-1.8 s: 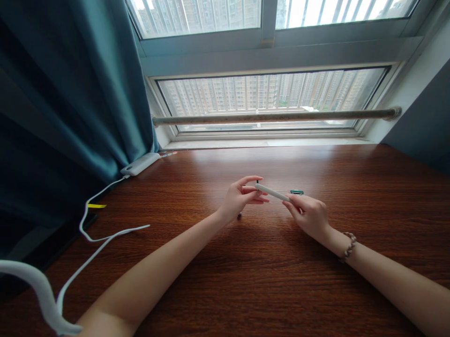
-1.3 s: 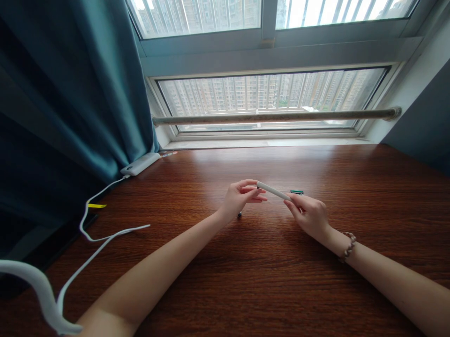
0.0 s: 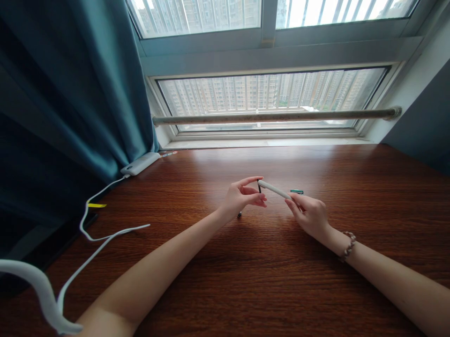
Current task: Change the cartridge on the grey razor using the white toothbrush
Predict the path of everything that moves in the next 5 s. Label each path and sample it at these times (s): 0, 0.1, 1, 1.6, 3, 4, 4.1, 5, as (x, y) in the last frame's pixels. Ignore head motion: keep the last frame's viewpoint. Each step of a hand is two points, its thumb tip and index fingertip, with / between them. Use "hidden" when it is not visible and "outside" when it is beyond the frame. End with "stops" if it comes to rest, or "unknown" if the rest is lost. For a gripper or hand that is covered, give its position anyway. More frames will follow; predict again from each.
white toothbrush: (283, 195) (282, 196) (282, 194) (285, 193) (293, 192) (281, 199) (280, 201) (284, 192)
green and black razor cartridge: (259, 186) (259, 186) (259, 188) (261, 184) (256, 194) (260, 189) (264, 200) (280, 224)
left hand: (265, 197)/(264, 179) (264, 196)/(264, 179) (265, 197)/(263, 181) (260, 191)/(265, 181) (250, 200)/(270, 190) (262, 197)/(265, 188) (269, 207)/(270, 195) (284, 240)/(287, 220)
right hand: (287, 201)/(287, 200) (286, 202)/(286, 200) (286, 200)/(288, 204) (288, 201)/(286, 202) (297, 202)/(289, 202) (286, 206)/(284, 206) (285, 207)/(282, 206) (289, 199)/(285, 203)

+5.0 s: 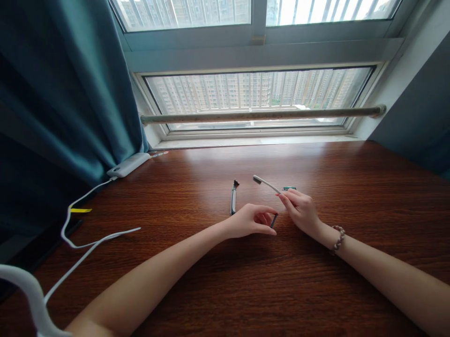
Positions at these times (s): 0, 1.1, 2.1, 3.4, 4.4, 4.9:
white toothbrush: (277, 190) (277, 198) (289, 191) (295, 188) stops
green and black razor cartridge: (274, 221) (273, 224) (274, 224) (270, 207) stops
left hand: (277, 237)/(280, 217) (280, 239)/(280, 220) (279, 240)/(280, 221) (267, 205)/(274, 205) (269, 203)/(274, 212) (267, 198)/(275, 205)
right hand: (282, 197)/(278, 201) (283, 206)/(281, 205) (290, 197)/(287, 192) (278, 208)/(270, 200) (272, 217)/(269, 196) (272, 215)/(272, 197)

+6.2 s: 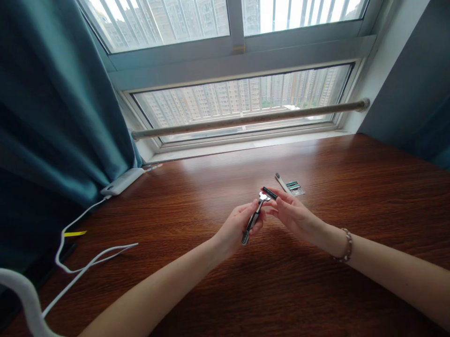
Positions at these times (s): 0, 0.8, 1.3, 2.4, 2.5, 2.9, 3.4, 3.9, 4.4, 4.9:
grey razor handle: (254, 218) (257, 224) (257, 225) (258, 226) (258, 226) (258, 227) stops
left hand: (257, 201)/(264, 219) (260, 206)/(266, 226) (262, 208)/(267, 228) (262, 209)/(265, 227) stops

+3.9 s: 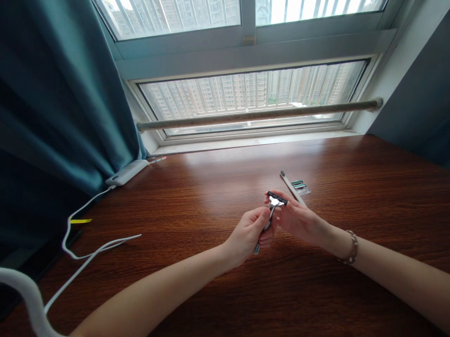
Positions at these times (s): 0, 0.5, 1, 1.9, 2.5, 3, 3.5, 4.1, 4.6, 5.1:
grey razor handle: (265, 225) (265, 225) (266, 228) (264, 225) (264, 223) (257, 217) (256, 213) stops
green and black razor cartridge: (278, 198) (277, 198) (278, 200) (276, 199) (277, 199) (262, 188) (257, 188) stops
clear pack of spare cartridges: (301, 187) (301, 187) (301, 187) (301, 187) (301, 187) (301, 187) (301, 186) (322, 175) (368, 177) (373, 179)
left hand: (269, 210)/(272, 226) (268, 209)/(272, 225) (269, 210)/(273, 227) (267, 209)/(271, 224) (275, 216)/(274, 222) (263, 203)/(267, 208) (260, 201)/(265, 206) stops
right hand: (286, 204)/(272, 193) (286, 204)/(273, 194) (285, 206)/(272, 195) (284, 204)/(271, 194) (283, 204)/(271, 194) (280, 191)/(273, 188) (305, 197)/(295, 172) (326, 182)/(320, 159) (373, 183)/(364, 159) (367, 175)/(364, 155)

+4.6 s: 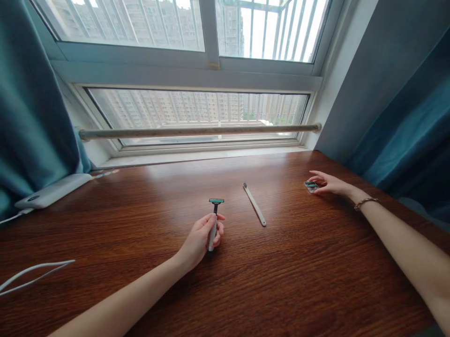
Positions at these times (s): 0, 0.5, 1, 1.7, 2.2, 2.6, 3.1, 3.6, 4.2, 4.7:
white toothbrush: (255, 203) (255, 203) (252, 204) (311, 197) (312, 196) (305, 198) stops
grey razor handle: (213, 227) (212, 228) (211, 230) (210, 228) (212, 231) (223, 234) (248, 210) (297, 191) stops
green and black razor cartridge: (217, 200) (215, 202) (213, 203) (211, 201) (216, 203) (212, 207) (233, 192) (290, 177) (289, 182) (289, 182)
left hand: (218, 215)/(224, 219) (217, 215)/(222, 218) (216, 216)/(217, 221) (215, 217)/(216, 222) (216, 217)/(221, 222) (220, 221)/(222, 222) (247, 204)/(248, 207) (297, 188)/(299, 190) (306, 198)/(307, 199) (310, 201)/(308, 204)
right hand: (315, 191)/(310, 172) (311, 185)/(309, 168) (252, 210)/(254, 204) (312, 200)/(312, 198) (314, 200)/(317, 196) (264, 226)/(262, 227) (255, 223)/(250, 217) (299, 197)/(299, 197) (302, 199)/(301, 200) (306, 200)/(305, 203)

